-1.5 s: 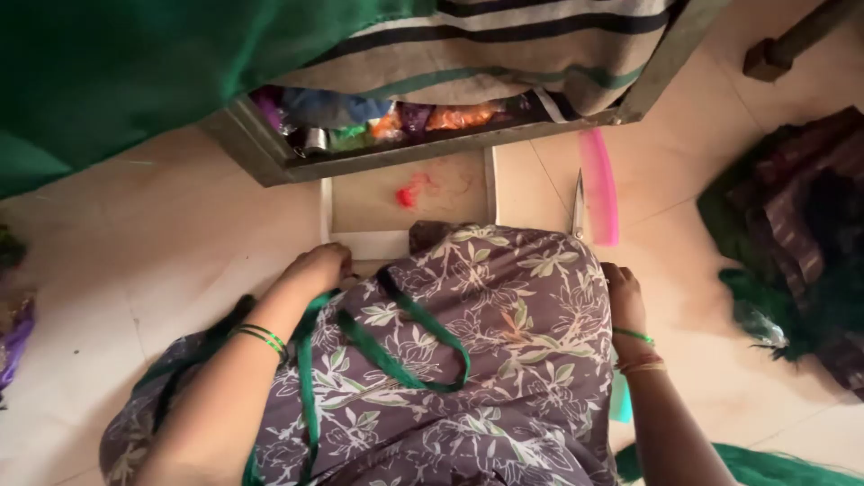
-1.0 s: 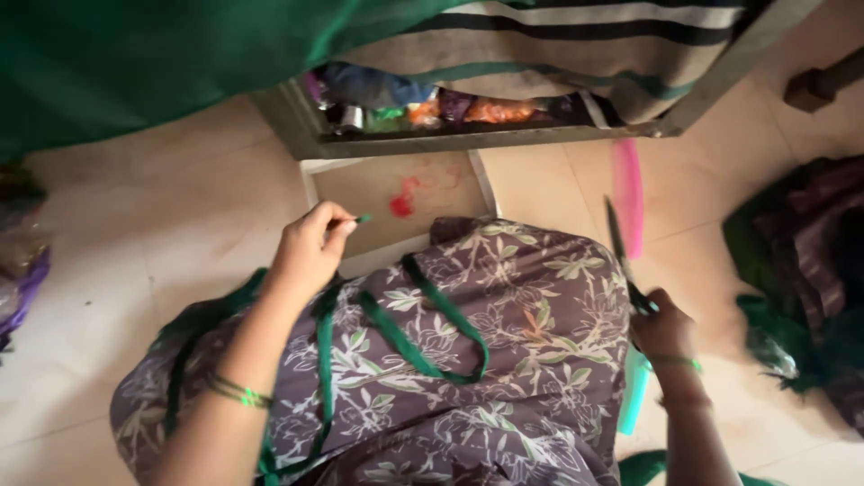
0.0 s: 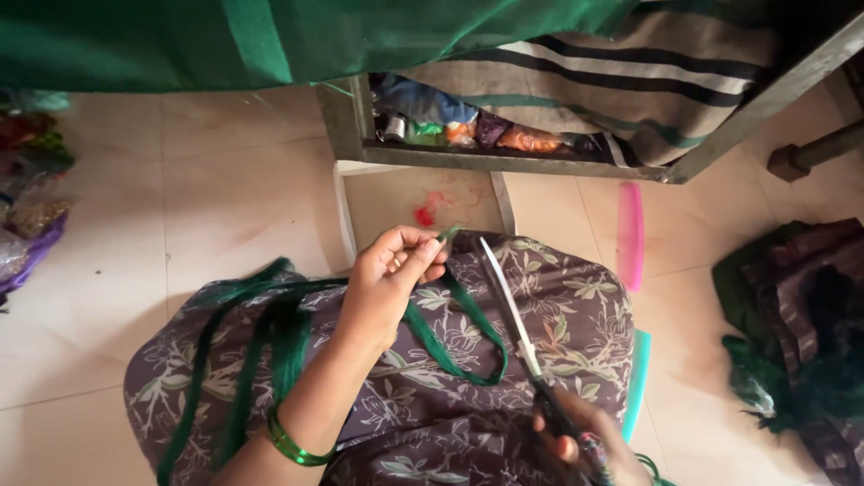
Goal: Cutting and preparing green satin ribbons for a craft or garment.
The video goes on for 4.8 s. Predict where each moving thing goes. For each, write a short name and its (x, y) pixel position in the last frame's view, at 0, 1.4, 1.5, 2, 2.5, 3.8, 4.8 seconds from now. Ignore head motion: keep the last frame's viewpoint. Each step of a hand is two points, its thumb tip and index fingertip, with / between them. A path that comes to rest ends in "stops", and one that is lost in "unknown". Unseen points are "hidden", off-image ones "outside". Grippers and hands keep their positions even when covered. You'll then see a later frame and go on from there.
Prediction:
black-handled scissors: (529, 358) (565, 327) stops
green silk thread bundle: (447, 236) (356, 248) (361, 267) (382, 297) (402, 294) (430, 296) (426, 308)
large metal needle: hidden hidden hidden hidden (453, 353) (445, 308) (433, 324)
left hand: (431, 245)/(438, 244) (352, 259)/(352, 258) (355, 274)/(352, 271) (378, 303)/(367, 295) (394, 305)/(396, 304) (419, 307)/(418, 303) (424, 314)/(424, 308)
right hand: (554, 442)/(544, 406) (453, 376)/(443, 368) (404, 389)/(395, 386) (394, 386)/(392, 376) (461, 340)/(440, 328) (465, 334)/(461, 318) (450, 347)/(446, 328)

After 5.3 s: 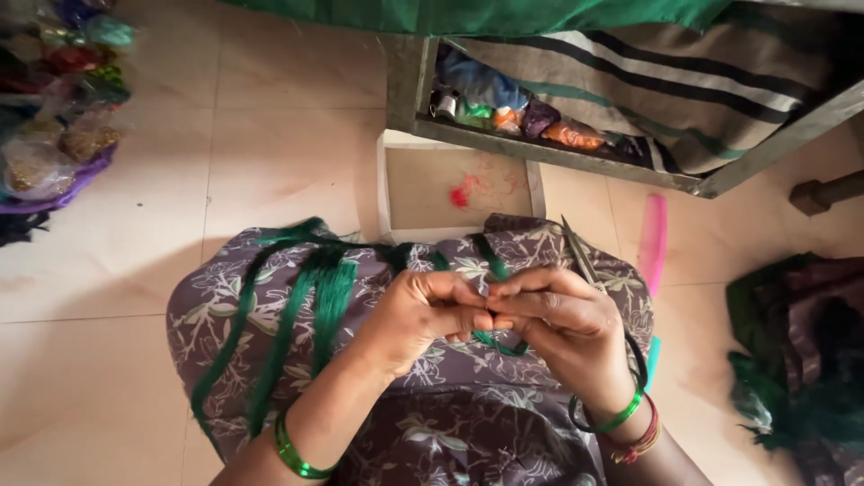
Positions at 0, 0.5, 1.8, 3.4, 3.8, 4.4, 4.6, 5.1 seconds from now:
green silk thread bundle: (486, 305) (517, 314) (521, 209) outside (767, 444) stops
green silk thread bundle: (499, 346) (499, 346) (499, 346) (499, 346) (499, 346) (499, 346) (499, 346) (573, 321)
large metal needle: (483, 292) hidden (536, 81) hidden hidden hidden hidden hidden
left hand: (482, 322)/(483, 315) (506, 322)/(507, 313) (535, 15)/(556, 44) unknown
right hand: (506, 317)/(497, 298) (534, 287)/(522, 287) (522, 225)/(516, 222) outside (691, 398)/(694, 395) (545, 348)/(507, 331) (532, 341)/(514, 334) (628, 339)/(626, 323)

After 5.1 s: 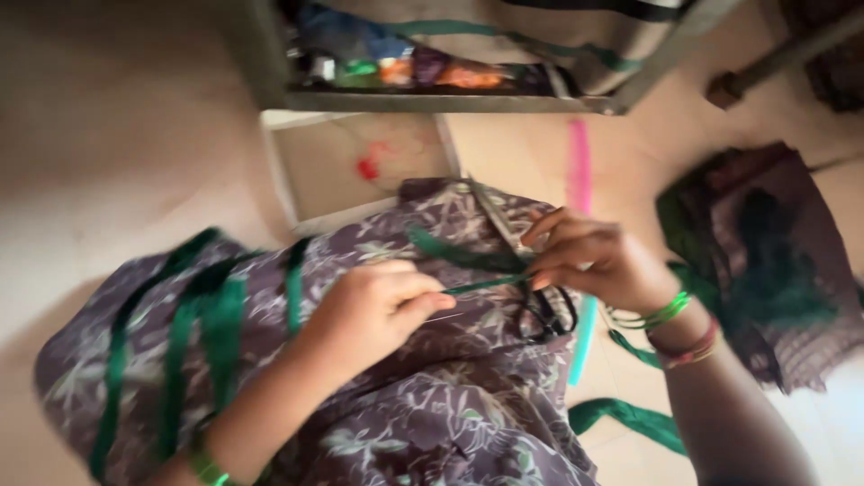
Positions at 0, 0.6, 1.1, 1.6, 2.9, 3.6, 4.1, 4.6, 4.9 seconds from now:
black-handled scissors: (520, 257) (520, 257) (520, 257) (520, 257) (520, 257) (520, 257) (520, 257) (524, 262) (564, 293)
teal comb: (585, 337) (585, 337) (598, 257) (606, 235) (590, 319) stops
green silk thread bundle: (483, 283) (485, 269) (484, 271) (456, 284) (430, 293) (298, 298) (220, 316) (205, 326) (179, 333)
left hand: (443, 304)/(437, 295) (437, 282)/(426, 277) (432, 288)/(423, 282) (382, 318)/(374, 317) (388, 304)/(389, 303) (215, 317)/(210, 279) (423, 280)/(418, 274) (390, 236)/(382, 237) (372, 200)/(373, 206)
right hand: (538, 290)/(534, 275) (587, 296)/(608, 282) (600, 285)/(610, 264) (604, 261)/(616, 239) (459, 305)/(442, 274) (402, 273)/(401, 279) (435, 270)/(434, 274) (533, 316)/(539, 294) (562, 348)/(574, 329)

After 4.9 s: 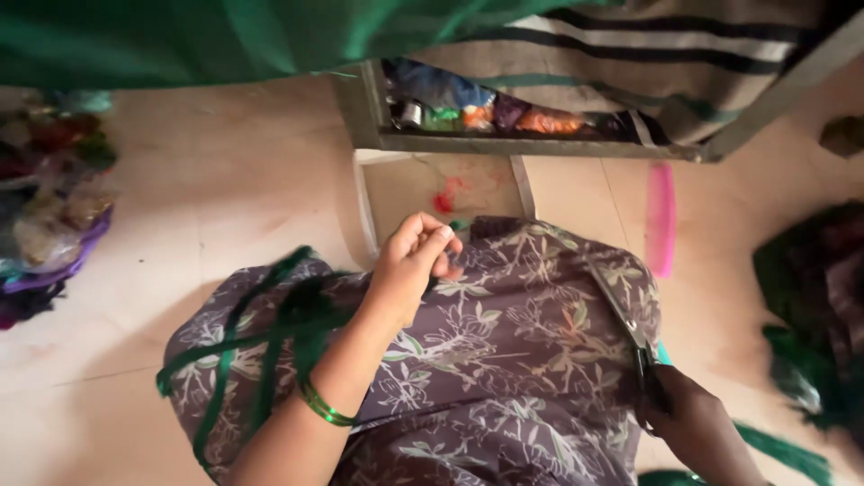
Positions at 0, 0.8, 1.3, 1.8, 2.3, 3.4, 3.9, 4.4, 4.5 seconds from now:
black-handled scissors: (637, 340) (511, 332) (590, 351) (618, 356) stops
green silk thread bundle: (277, 333) (268, 335) (257, 337) (245, 341) (270, 330) (274, 329) (280, 342) (290, 341) (293, 341)
left hand: (447, 231)/(448, 237) (432, 238)/(437, 241) (430, 241)/(432, 245) (424, 251)/(427, 251) (458, 280)/(460, 278) (474, 317)/(479, 316) (472, 319)/(475, 312) (503, 359)/(503, 353) (499, 359)/(497, 353)
right hand: (632, 399)/(647, 381) (535, 387)/(531, 374) (589, 386)/(613, 374) (528, 364)/(512, 354) (531, 357)/(528, 348) (487, 330)/(481, 293) (507, 315)/(501, 303) (580, 268)/(599, 212) (635, 240)/(653, 204)

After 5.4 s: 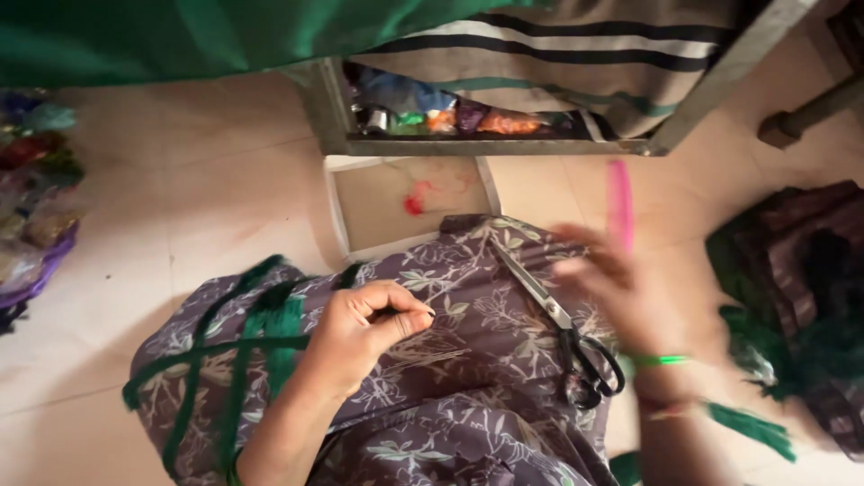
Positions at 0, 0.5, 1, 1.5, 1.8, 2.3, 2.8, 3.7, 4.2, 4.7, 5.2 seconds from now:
green silk thread bundle: (250, 343) (246, 335) (235, 340) (252, 337) (249, 339) (250, 336) (237, 336) (229, 339) stops
large metal needle: hidden hidden hidden hidden hidden hidden (492, 264) (433, 306) (430, 309) (432, 317) (430, 343)
left hand: (423, 320)/(422, 316) (420, 316)/(419, 313) (388, 303)/(389, 302) (461, 348)/(459, 338) (435, 336)/(433, 332) (439, 318)/(443, 316) (423, 304)/(426, 298) (417, 304)/(416, 299) (419, 305)/(418, 300) (420, 316)/(420, 307) (427, 328)/(428, 320)
right hand: (575, 274)/(569, 233) (501, 284)/(493, 288) (490, 286)/(483, 282) (477, 306)/(468, 304) (519, 275)/(504, 266) (445, 294)/(429, 277) (502, 254)/(494, 249) (439, 328)/(442, 319) (437, 326)/(437, 320) (440, 333)/(437, 324) (434, 339)/(428, 305)

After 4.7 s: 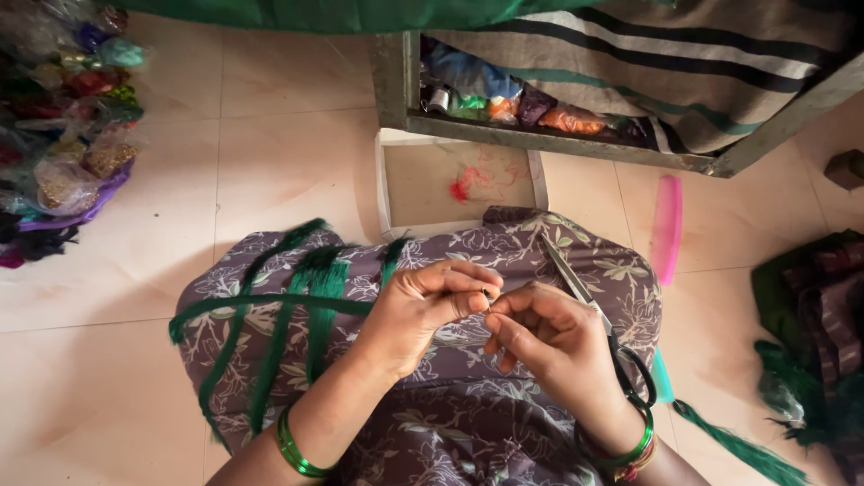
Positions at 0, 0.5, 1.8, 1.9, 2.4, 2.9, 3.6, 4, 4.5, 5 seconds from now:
green silk thread bundle: (286, 298) (285, 301) (305, 308) (305, 308) (329, 316) (598, 252) (400, 231) (496, 224) (656, 237) outside
large metal needle: (487, 305) (486, 331) hidden hidden hidden hidden (424, 194) hidden hidden hidden
left hand: (479, 303)/(480, 294) (482, 316)/(484, 308) (500, 302)/(502, 296) (502, 305)/(501, 301) (504, 311)/(504, 307) (502, 329)/(502, 324) (375, 97)/(405, 123) (525, 151)/(529, 173) (557, 302)/(542, 307) (414, 265)/(411, 266)
right hand: (495, 323)/(492, 313) (494, 327)/(492, 293) (522, 292)/(508, 274) (514, 299)/(510, 286) (531, 290)/(533, 252) (704, 198)/(707, 198) (515, 268)/(510, 258) (531, 193)/(529, 182) outside outside

